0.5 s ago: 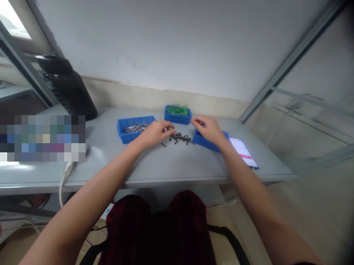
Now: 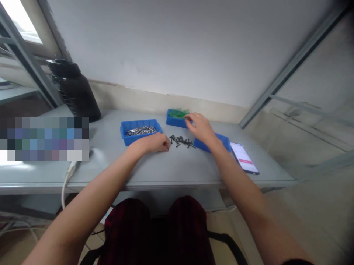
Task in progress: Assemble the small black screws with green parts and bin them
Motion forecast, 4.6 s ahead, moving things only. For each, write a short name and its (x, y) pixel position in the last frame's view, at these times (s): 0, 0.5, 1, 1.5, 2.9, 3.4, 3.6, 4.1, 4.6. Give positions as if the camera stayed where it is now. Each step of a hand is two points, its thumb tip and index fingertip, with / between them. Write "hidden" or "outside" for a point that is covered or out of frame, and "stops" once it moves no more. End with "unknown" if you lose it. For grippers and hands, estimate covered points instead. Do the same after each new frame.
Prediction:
small black screw: (168, 148) (175, 123) (175, 124) stops
left hand: (164, 150)/(167, 153) (172, 127)/(177, 122) (172, 124)/(173, 122) (173, 128)/(174, 127) (172, 126)/(172, 125) (172, 129)/(173, 128) stops
right hand: (186, 121)/(182, 119) (177, 126)/(172, 121) (174, 126)/(173, 130) (178, 123)/(176, 126) stops

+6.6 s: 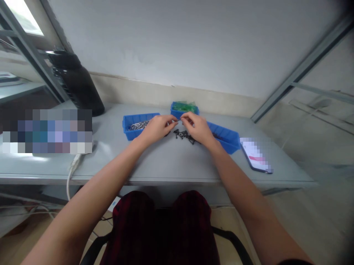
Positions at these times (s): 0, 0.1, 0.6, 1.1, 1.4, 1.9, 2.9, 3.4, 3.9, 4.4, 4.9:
left hand: (176, 123)/(177, 123) (176, 123)/(177, 123) (176, 123)/(177, 122) (176, 123)/(177, 122) (176, 123)/(177, 122) (176, 124)/(178, 122) (175, 120)/(177, 119) (177, 123)/(179, 124) (175, 119)/(177, 119) (180, 132)/(180, 134) (175, 140)/(178, 139)
right hand: (182, 119)/(180, 121) (182, 119)/(181, 121) (182, 119)/(180, 121) (182, 119)/(181, 121) (182, 119)/(180, 120) (182, 119)/(180, 121) (180, 123)/(178, 125) (180, 119)/(179, 121) (178, 123)/(177, 125) (213, 128)/(212, 130) (220, 136)/(220, 140)

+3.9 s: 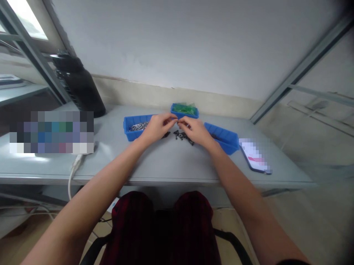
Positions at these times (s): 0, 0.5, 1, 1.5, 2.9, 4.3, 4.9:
left hand: (175, 120)/(177, 120) (180, 133)/(180, 135) (175, 141)/(177, 140) (172, 138)/(175, 142) (176, 122)/(179, 121) (173, 122)/(175, 120) (175, 122)/(175, 121)
right hand: (178, 124)/(177, 126) (212, 129)/(211, 132) (220, 137)/(219, 141) (196, 119)/(193, 119) (179, 123)/(176, 125) (180, 121)/(178, 121) (178, 124)/(176, 126)

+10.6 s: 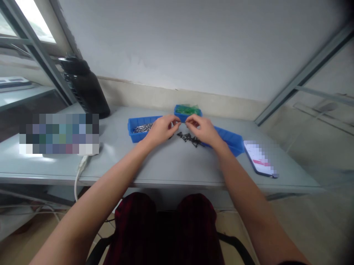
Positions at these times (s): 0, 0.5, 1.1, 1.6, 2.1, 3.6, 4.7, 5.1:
left hand: (179, 125)/(180, 124) (184, 140)/(186, 139) (180, 141)/(184, 138) (179, 139)/(180, 142) (181, 135)/(185, 134) (181, 135)/(185, 137) stops
right hand: (186, 125)/(185, 126) (214, 128)/(217, 132) (185, 127)/(181, 126) (186, 129)/(181, 131) (187, 127)/(182, 128) stops

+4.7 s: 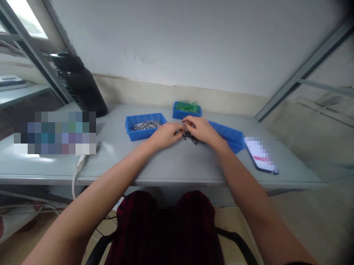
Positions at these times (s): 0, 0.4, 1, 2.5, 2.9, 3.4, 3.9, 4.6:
small black screw: hidden hidden hidden hidden (179, 135) (183, 121) stops
left hand: (180, 133)/(184, 135) (180, 133)/(184, 135) (181, 131)/(186, 131) (180, 137)/(182, 137) (177, 137)/(179, 139) (179, 126)/(183, 124) (177, 122)/(180, 119) (181, 123)/(182, 123)
right hand: (187, 124)/(181, 123) (187, 124)/(181, 123) (187, 122)/(182, 122) (217, 121)/(217, 124) (203, 114)/(200, 114) (189, 117)/(185, 120) (184, 123)/(182, 125) (186, 119)/(182, 120)

